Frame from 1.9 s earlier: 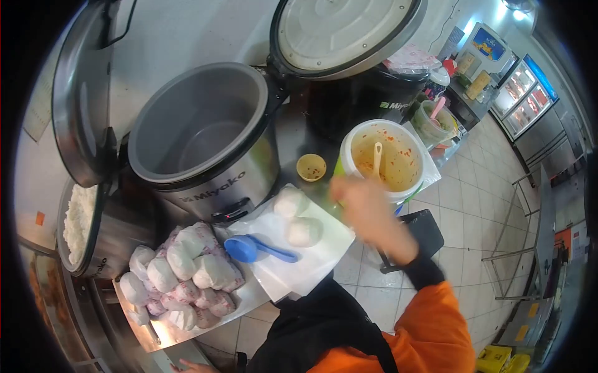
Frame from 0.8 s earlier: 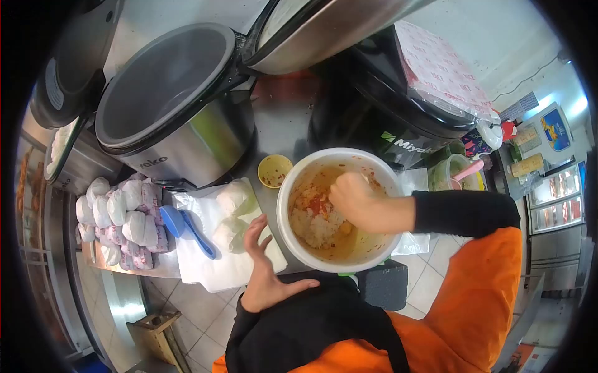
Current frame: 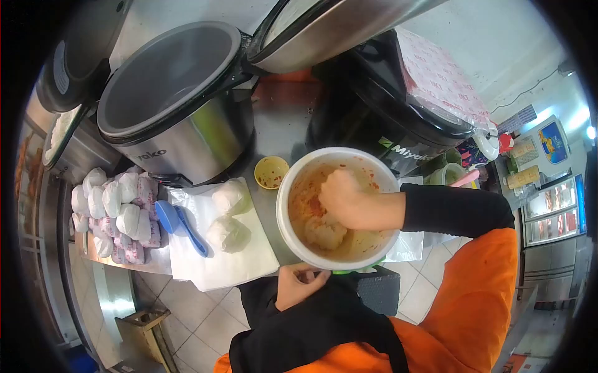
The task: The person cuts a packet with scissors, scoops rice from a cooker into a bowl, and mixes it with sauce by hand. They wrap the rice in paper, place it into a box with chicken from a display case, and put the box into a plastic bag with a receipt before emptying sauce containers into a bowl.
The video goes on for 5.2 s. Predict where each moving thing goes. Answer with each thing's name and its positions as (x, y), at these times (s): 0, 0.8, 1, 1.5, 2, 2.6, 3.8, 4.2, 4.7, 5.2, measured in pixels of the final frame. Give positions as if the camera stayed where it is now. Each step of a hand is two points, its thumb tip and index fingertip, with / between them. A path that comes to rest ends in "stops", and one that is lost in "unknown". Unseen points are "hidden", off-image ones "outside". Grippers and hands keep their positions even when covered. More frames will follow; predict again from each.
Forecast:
green bucket with white rim: (339, 209) (322, 209) (320, 210) (320, 209) (322, 210) (324, 210) (320, 207) (321, 207) stops
cream rice paddle: hidden (316, 235) (318, 233) (325, 229) (331, 225) hidden hidden hidden (348, 225) (338, 234)
left hand: (330, 276)/(321, 276) (306, 267)/(283, 252) (314, 268)/(280, 248) (317, 265)/(281, 247) (318, 266)/(282, 246) (315, 264)/(279, 244) (314, 260)/(282, 246) (313, 257)/(282, 250) (313, 257)/(280, 243) (311, 257)/(278, 248)
right hand: (344, 210)/(340, 203) (318, 214)/(321, 211) (308, 215)/(309, 211) (349, 223)/(348, 219) (343, 207)/(343, 201) (322, 232)/(322, 230) (336, 218)/(329, 212) (364, 219)/(360, 218) (350, 205)/(348, 203) (358, 214)/(358, 212)

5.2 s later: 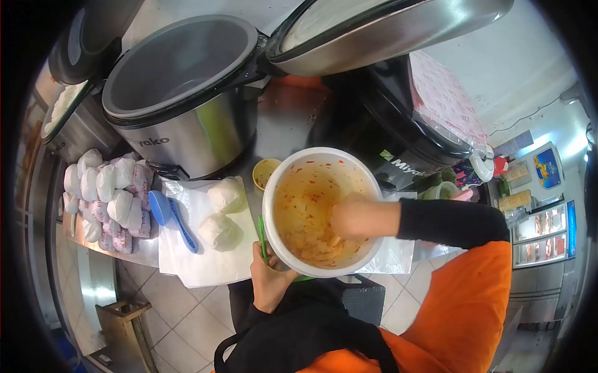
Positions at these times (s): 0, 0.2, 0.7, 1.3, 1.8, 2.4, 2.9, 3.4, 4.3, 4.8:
cream rice paddle: (333, 242) (332, 228) hidden hidden hidden hidden hidden (326, 225) hidden hidden
small yellow bowl: (264, 173) (264, 173) (264, 173) (264, 173) (264, 173) (264, 173) (264, 173) (264, 173) (195, 211) (237, 197)
left hand: (305, 261)/(273, 250) (306, 261)/(273, 243) (307, 262)/(276, 238) (306, 259)/(276, 234) (304, 259)/(275, 235) (303, 255)/(275, 233) (304, 254)/(274, 228) (279, 254)/(260, 221) (217, 224)/(156, 185) (275, 218)/(189, 196)
right hand: (354, 223)/(353, 221) (342, 204)/(343, 199) (321, 215)/(320, 208) (326, 207)/(321, 201) (344, 215)/(341, 208) (327, 222)/(326, 217) (338, 210)/(337, 209) (342, 215)/(344, 212) (348, 223)/(348, 222) (310, 230)/(311, 231)

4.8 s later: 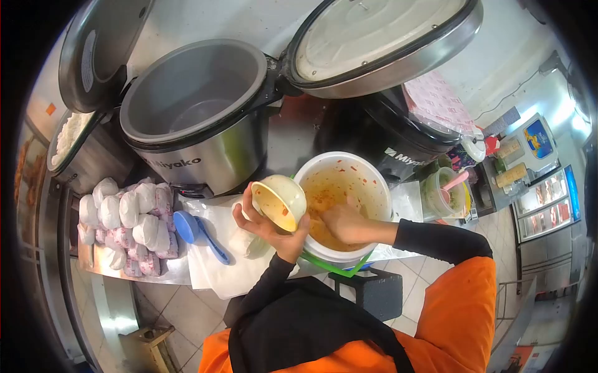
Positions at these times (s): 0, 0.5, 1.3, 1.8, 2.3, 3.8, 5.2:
cream rice paddle: hidden (355, 211) (363, 192) (366, 202) (370, 212) (362, 202) (325, 229)
small yellow bowl: (279, 201) (279, 186) (319, 180) (321, 169) (294, 167) (345, 196) (241, 275)
left hand: (313, 215)/(237, 206) (306, 210)/(219, 163) (336, 200)/(274, 134) (339, 189)/(266, 132) (315, 184)/(243, 124) (353, 216)/(327, 141) (210, 259)/(198, 250)
right hand: (334, 225)/(335, 227) (378, 209)/(375, 207) (389, 200)/(388, 196) (322, 214)/(321, 215) (393, 214)/(392, 210) (394, 221)/(392, 227) (253, 249)/(222, 268)

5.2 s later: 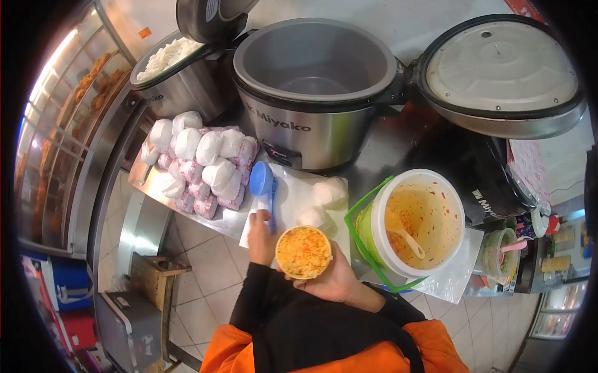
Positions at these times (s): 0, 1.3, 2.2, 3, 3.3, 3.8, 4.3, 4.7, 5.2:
small yellow bowl: (304, 253) (299, 221) hidden hidden hidden hidden hidden hidden hidden
blue plastic scoop: (264, 188) (251, 183) stops
left hand: (271, 225)/(265, 212) (265, 260)/(272, 251) (273, 244)/(275, 238) (269, 213)/(265, 213) (280, 205)/(281, 193) (296, 197)/(294, 192) (283, 227)/(285, 221) (270, 207)/(277, 197) (270, 235)/(283, 230)
right hand: (327, 233)/(290, 239) (295, 229)/(307, 204) (304, 266)/(310, 248) (326, 234)/(329, 234) (329, 221)/(333, 216) (288, 243)/(294, 234) (302, 243)/(305, 227) (325, 229)/(327, 212) (306, 235)/(302, 218)

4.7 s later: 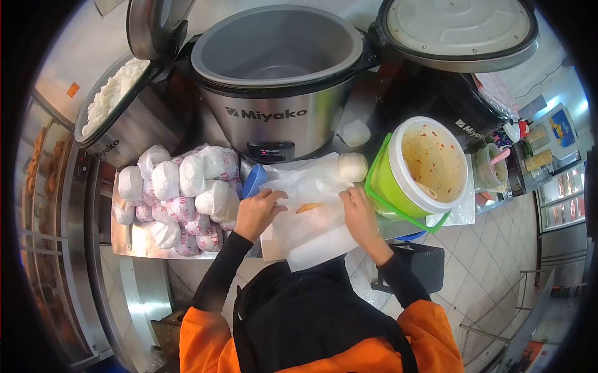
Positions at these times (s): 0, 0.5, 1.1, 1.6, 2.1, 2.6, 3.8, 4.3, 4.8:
white wrapping paper with seasoned rice: (309, 205) (309, 209) (309, 212) (312, 217) (305, 209) (297, 209) outside outside hidden
left hand: (283, 208)/(285, 195) (295, 236)/(306, 225) (292, 218)/(287, 205) (294, 232)/(293, 219) (299, 227)/(288, 223) (307, 223)/(277, 211) outside outside outside
right hand: (345, 205)/(340, 189) (331, 219)/(322, 203) (332, 206)/(329, 193) (335, 223)/(331, 208) (321, 210)/(317, 192) (306, 212)/(302, 193) outside outside unknown

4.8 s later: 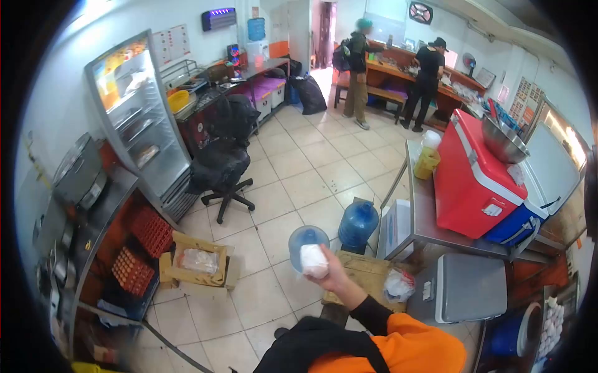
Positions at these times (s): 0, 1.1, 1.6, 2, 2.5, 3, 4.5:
white wrapping paper with seasoned rice: (314, 260) (351, 140) (396, 136) (433, 136) (463, 138) (492, 122) (493, 128)
left hand: (258, 371)/(257, 370) (272, 166)/(271, 168) (355, 129)/(355, 130) unknown
right hand: (323, 242)/(308, 247) (360, 135)/(356, 131) (404, 133)/(402, 130) unknown

